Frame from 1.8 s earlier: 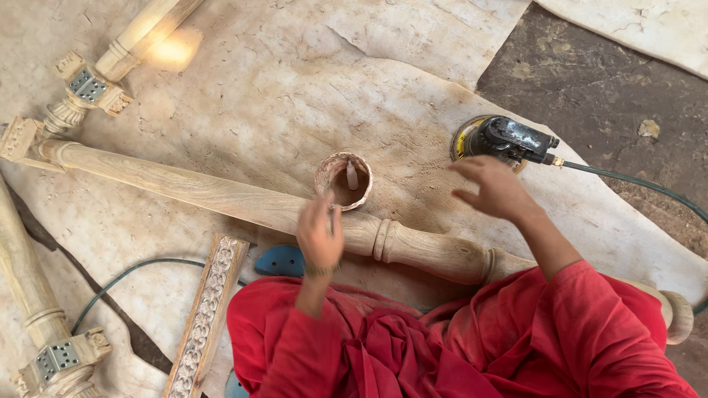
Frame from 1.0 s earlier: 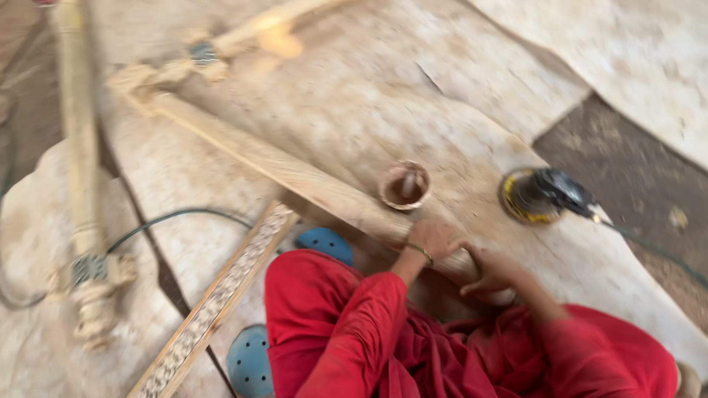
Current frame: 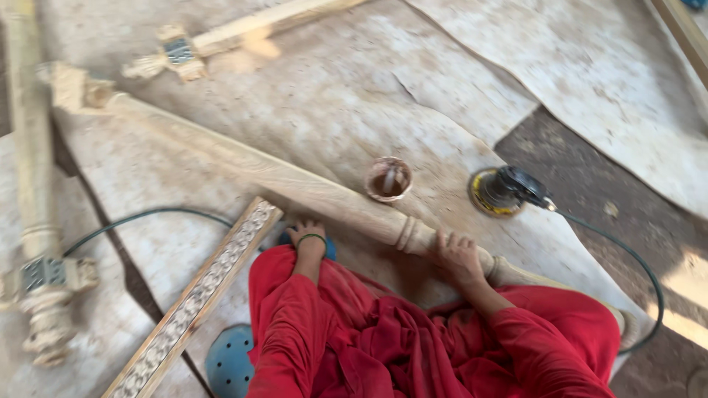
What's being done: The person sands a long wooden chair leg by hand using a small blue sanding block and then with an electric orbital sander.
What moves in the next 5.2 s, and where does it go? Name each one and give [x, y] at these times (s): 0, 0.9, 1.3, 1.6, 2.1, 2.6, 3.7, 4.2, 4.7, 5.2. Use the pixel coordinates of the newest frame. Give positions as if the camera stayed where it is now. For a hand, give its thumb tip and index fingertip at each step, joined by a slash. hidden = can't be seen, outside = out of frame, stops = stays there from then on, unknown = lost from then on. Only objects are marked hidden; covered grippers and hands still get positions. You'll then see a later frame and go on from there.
folded blue sandpaper: [311, 243] [408, 220] [408, 213] [409, 209] [404, 211] [402, 211] [419, 216] [407, 206] [406, 212] [406, 220]
left hand: [319, 229]/[318, 220] [406, 215]/[392, 187] [402, 222]/[409, 206] [410, 220]/[413, 206] [407, 222]/[407, 209] [407, 221]/[411, 209] [420, 227]/[419, 215] [416, 213]/[410, 212] [412, 221]/[408, 219] [412, 230]/[411, 220]
right hand: [428, 253]/[443, 228] [423, 260]/[429, 227] [416, 262]/[428, 225] [418, 260]/[427, 222] [422, 255]/[428, 222] [419, 258]/[425, 225] [418, 266]/[425, 227] [419, 260]/[426, 223] [425, 249]/[429, 227] [420, 258]/[427, 221]

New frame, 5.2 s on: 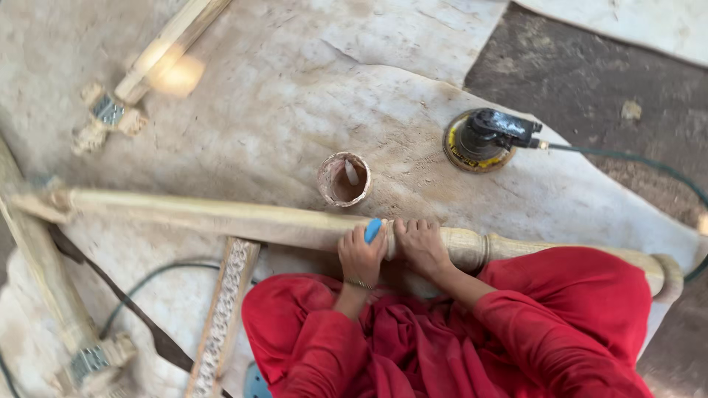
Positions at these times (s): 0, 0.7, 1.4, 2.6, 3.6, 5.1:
long turned wooden leg: [341, 233] [344, 230] [351, 232] [355, 230] [363, 235] [361, 236]
folded blue sandpaper: [373, 231] [381, 239] [396, 252] [407, 250] [386, 233] [401, 254]
left hand: [385, 237]/[383, 226] [391, 224]/[390, 217] [404, 222]/[398, 227] [414, 215]/[408, 226] [404, 249]/[398, 228] [413, 221]/[405, 227]
right hand: [406, 260]/[402, 221] [404, 247]/[409, 225] [414, 245]/[415, 233] [426, 211]/[441, 198] [430, 261]/[428, 236] [432, 255]/[429, 232]

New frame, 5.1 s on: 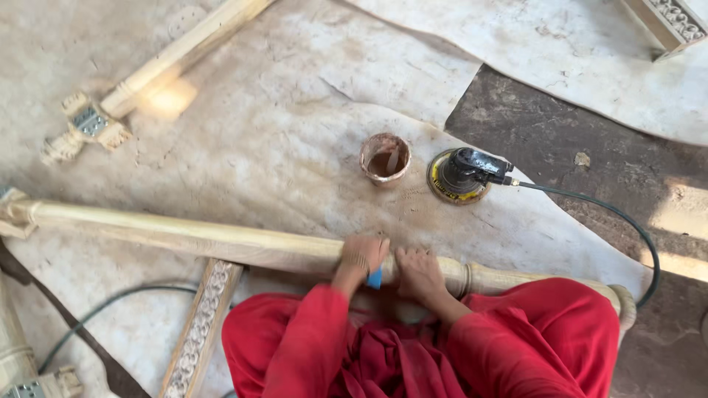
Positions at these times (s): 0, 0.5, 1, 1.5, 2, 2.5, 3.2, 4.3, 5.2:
long turned wooden leg: [337, 258] [337, 259] [337, 261] [339, 258] [341, 257] [341, 258] [342, 260] [339, 252] [317, 257]
folded blue sandpaper: [374, 275] [385, 282] [376, 288] [362, 270] [373, 258] [372, 254] [374, 256] [383, 248] [372, 253]
left hand: [386, 243]/[377, 249] [384, 248]/[381, 240] [386, 300]/[370, 261] [376, 289]/[379, 260] [387, 280]/[384, 254] [390, 270]/[383, 249] [388, 273]/[384, 253] [397, 227]/[391, 229] [398, 263]/[393, 258]

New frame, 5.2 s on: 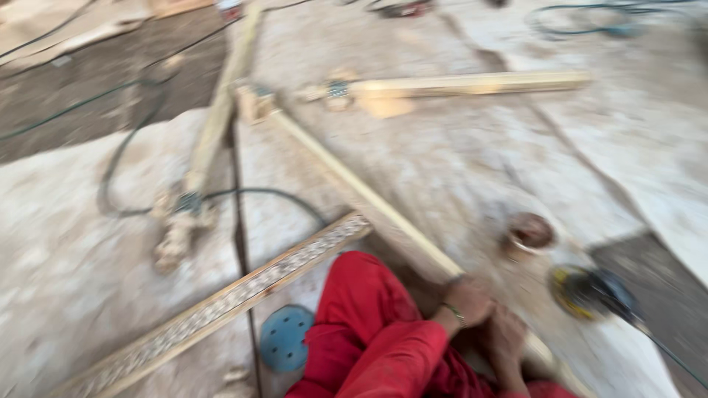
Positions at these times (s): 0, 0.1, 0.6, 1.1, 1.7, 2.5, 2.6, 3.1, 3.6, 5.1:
long turned wooden leg: [426, 256] [427, 261] [439, 274] [440, 263] [428, 264] [436, 248] [436, 244] [428, 253] [439, 249] [445, 250]
folded blue sandpaper: [468, 286] [467, 286] [461, 283] [466, 272] [470, 287] [467, 260] [466, 294] [455, 261] [461, 270] [478, 263]
left hand: [497, 304]/[492, 299] [492, 303]/[490, 289] [485, 293]/[489, 273] [481, 296]/[485, 275] [479, 304]/[480, 289] [491, 279]/[491, 270] [494, 272]/[485, 274] [480, 281]/[477, 274] [486, 276]/[473, 276] [488, 281]/[490, 262]
right hand: [475, 320]/[489, 302] [477, 337]/[493, 299] [480, 360]/[491, 325] [459, 323]/[473, 322] [466, 323]/[495, 291] [481, 294]/[487, 288] [475, 299]/[485, 290] [470, 298]/[475, 291] [472, 297]/[485, 287] [486, 293]/[497, 281]

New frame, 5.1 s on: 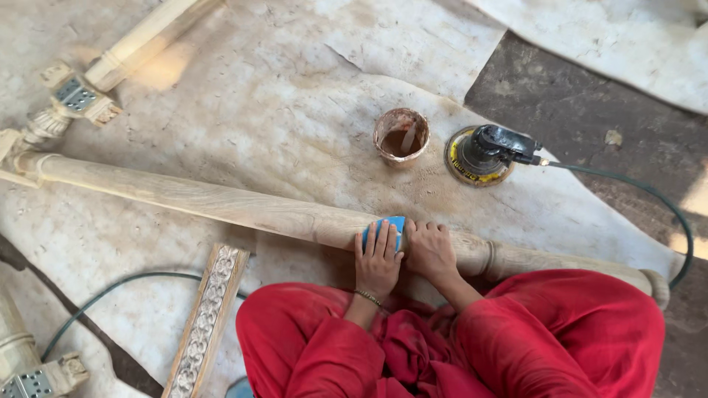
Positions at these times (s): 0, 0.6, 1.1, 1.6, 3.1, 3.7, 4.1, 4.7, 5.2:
long turned wooden leg: [348, 230] [348, 225] [349, 226] [350, 233] [350, 229] [346, 230] [342, 226] [339, 214] [341, 248]
folded blue sandpaper: [384, 232] hidden hidden [387, 227] [376, 243] [368, 229] [373, 240] [352, 209] [362, 288]
left hand: [404, 244]/[394, 222] [403, 219]/[396, 214] [405, 209]/[397, 218] [401, 232]/[396, 217] [388, 259]/[389, 233] [392, 232]/[392, 216] [387, 256]/[388, 231] [387, 201]/[382, 197] [358, 301]/[366, 279]
right hand: [411, 244]/[413, 226] [408, 247]/[413, 227] [408, 254]/[412, 235] [409, 241]/[413, 227] [400, 255]/[405, 228] [396, 251]/[405, 202] [395, 245]/[399, 197] [395, 233]/[395, 181] [402, 270]/[400, 228]

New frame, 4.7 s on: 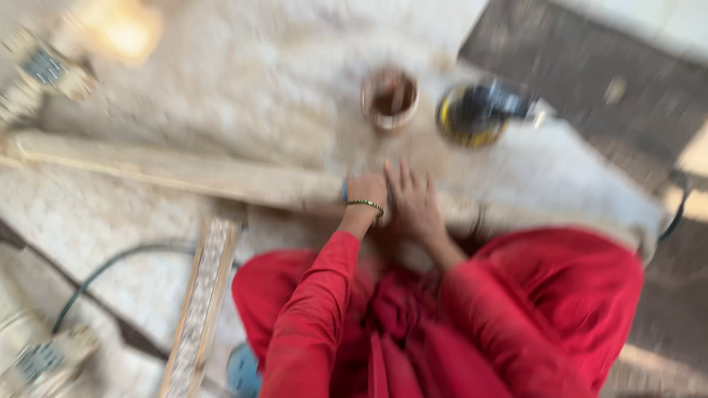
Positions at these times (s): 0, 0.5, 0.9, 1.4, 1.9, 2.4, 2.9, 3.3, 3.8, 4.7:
long turned wooden leg: [334, 193] [335, 227] [337, 230] [341, 242] [333, 228] [343, 231] [352, 240] [348, 232] [347, 228] [353, 228]
folded blue sandpaper: [347, 192] [355, 267] [320, 246] [326, 239] [361, 228] [373, 224] [385, 220] [394, 217] hidden hidden
left hand: [381, 184]/[377, 181] [351, 280]/[360, 260] [318, 264]/[314, 232] [318, 248]/[317, 226] [352, 223]/[348, 199] [403, 235]/[399, 215] [406, 250]/[407, 227] [410, 248]/[406, 227] [415, 225]/[413, 216] [416, 236]/[415, 224]
right hand: [388, 214]/[390, 161] [394, 250]/[393, 208] [402, 249]/[401, 226] [410, 281]/[404, 246] [399, 268]/[401, 225] [376, 226]/[381, 203] [370, 256]/[386, 222] [369, 254]/[380, 225] [377, 214]/[383, 209] [381, 221]/[387, 213]

